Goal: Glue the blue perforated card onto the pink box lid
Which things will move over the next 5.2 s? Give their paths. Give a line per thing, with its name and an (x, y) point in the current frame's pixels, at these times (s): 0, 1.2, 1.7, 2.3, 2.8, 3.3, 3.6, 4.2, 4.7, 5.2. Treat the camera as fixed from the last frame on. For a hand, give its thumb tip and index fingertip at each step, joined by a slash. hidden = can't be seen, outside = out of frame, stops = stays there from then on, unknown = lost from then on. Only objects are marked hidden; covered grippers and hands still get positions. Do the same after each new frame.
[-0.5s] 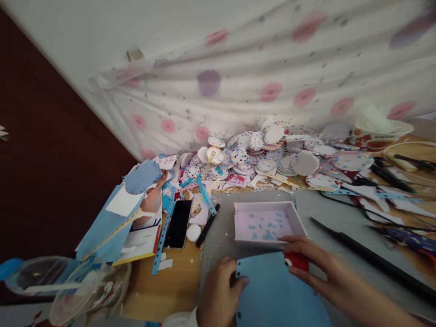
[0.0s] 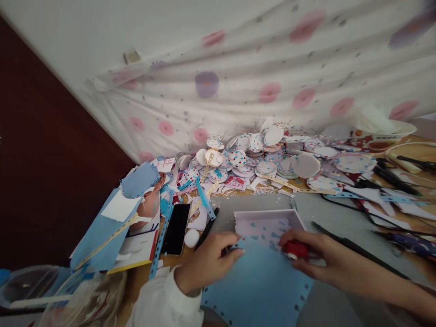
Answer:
small red craft punch: (295, 250) (273, 218) (267, 223) (264, 223) (263, 223) (259, 225) (260, 223) (262, 222) (261, 226) (258, 229)
blue perforated card: (258, 286) (272, 248) (264, 253) (261, 258) (259, 259) (259, 262) (258, 259) (256, 252) (257, 253) (253, 260)
left hand: (242, 250)/(234, 262) (255, 229)/(246, 242) (254, 229)/(246, 240) (252, 229)/(245, 242) (251, 231)/(247, 243) (278, 247)/(255, 232) (274, 238)/(254, 231) (248, 225)/(236, 237) (269, 254)/(254, 233) (249, 238)/(236, 241)
right hand: (290, 256)/(282, 249) (268, 227)/(267, 223) (263, 236)/(263, 229) (262, 229)/(261, 227) (266, 230)/(263, 229) (264, 231)/(261, 232) (261, 227)/(260, 229) (259, 230)/(263, 228) (261, 228)/(260, 230) (258, 234)/(259, 235)

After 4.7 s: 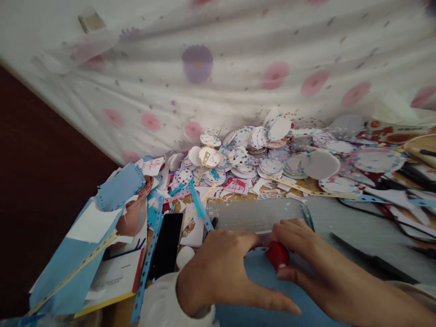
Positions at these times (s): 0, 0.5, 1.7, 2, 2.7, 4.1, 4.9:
small red craft punch: (278, 256) (273, 258) (274, 253) (269, 251) (272, 258) (289, 251) (325, 305)
blue perforated card: (276, 298) (269, 303) (274, 306) (272, 306) (268, 304) (269, 302) outside
left hand: (299, 311)/(268, 265) (260, 270)/(243, 272) (297, 280)/(270, 265) (288, 289)/(268, 262) (279, 290)/(262, 254) (260, 271)/(258, 265) outside/(251, 315)
right hand: (279, 259)/(278, 265) (274, 266)/(275, 270) (281, 261)/(276, 267) (270, 261)/(270, 263) (275, 265)/(269, 265) (291, 267)/(277, 242) outside/(301, 276)

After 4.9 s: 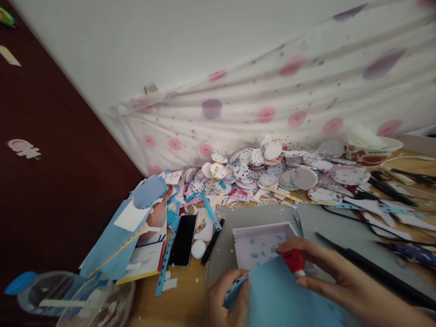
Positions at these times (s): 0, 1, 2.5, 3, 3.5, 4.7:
small red craft punch: (294, 262) (251, 227) (255, 226) (259, 232) (261, 234) (263, 242)
blue perforated card: (283, 298) (287, 265) hidden hidden (281, 256) (294, 269)
left hand: (246, 280)/(247, 277) (249, 217)/(254, 222) (267, 239)/(262, 224) (271, 246)/(266, 229) (273, 249)/(268, 233) (275, 252)/(270, 247)
right hand: (297, 277)/(281, 248) (273, 244)/(277, 259) unknown

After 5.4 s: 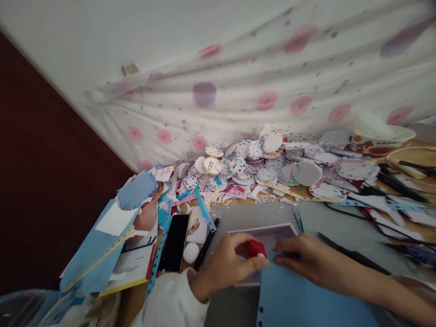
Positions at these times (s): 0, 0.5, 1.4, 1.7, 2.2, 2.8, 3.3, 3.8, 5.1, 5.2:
small red craft punch: (255, 250) (254, 250) (259, 260) (258, 258) (256, 262) (260, 261) (256, 254) (259, 263) (237, 233) (235, 233)
blue perforated card: (310, 300) (306, 296) (301, 305) (299, 297) (299, 297) (298, 302) (300, 291) (299, 294) (294, 290) (294, 290)
left hand: (275, 263)/(264, 252) (267, 256)/(264, 254) (271, 274)/(268, 268) (272, 270)/(265, 262) (273, 279)/(263, 265) (267, 275)/(266, 272) (273, 274)/(261, 263) (277, 283)/(265, 272) (253, 238)/(255, 240) (253, 239)/(252, 240)
right hand: (275, 264)/(275, 266) (271, 250)/(282, 266) (264, 278)/(258, 267) (272, 275)/(257, 251) (272, 256)/(281, 267) (271, 281)/(256, 261) (274, 254)/(262, 246) (277, 262)/(265, 245) (287, 254)/(277, 245) (288, 254)/(278, 245)

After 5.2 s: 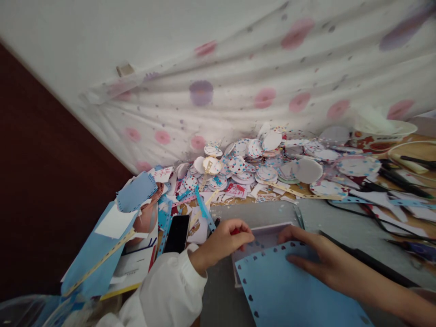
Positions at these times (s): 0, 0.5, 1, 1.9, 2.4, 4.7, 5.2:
small red craft punch: (236, 233) (222, 251) (214, 262) (224, 244) stops
blue perforated card: (296, 291) (287, 290) (289, 306) outside outside outside outside
shallow pink box lid: (266, 245) (263, 228) (258, 222) stops
left hand: (253, 239)/(253, 241) (233, 252)/(238, 247) (216, 273)/(225, 256) (249, 277)/(255, 278) (256, 300)/(259, 286) (282, 294)/(250, 256) (291, 295)/(248, 255)

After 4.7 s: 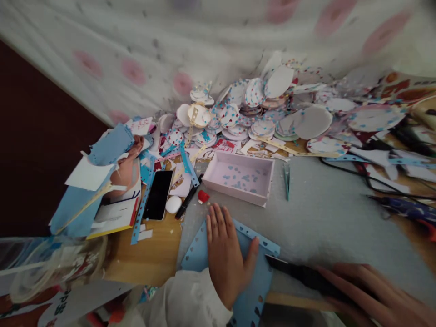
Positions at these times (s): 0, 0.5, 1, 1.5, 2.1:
blue perforated card: (232, 271) (233, 265) (233, 265) (231, 262) (234, 260)
long black pointed tool: hidden hidden (308, 252) (278, 228) (257, 225)
left hand: (250, 236)/(226, 208) (258, 236)/(225, 207) (257, 237)/(225, 208) (252, 235)/(226, 208) (244, 250)/(237, 230)

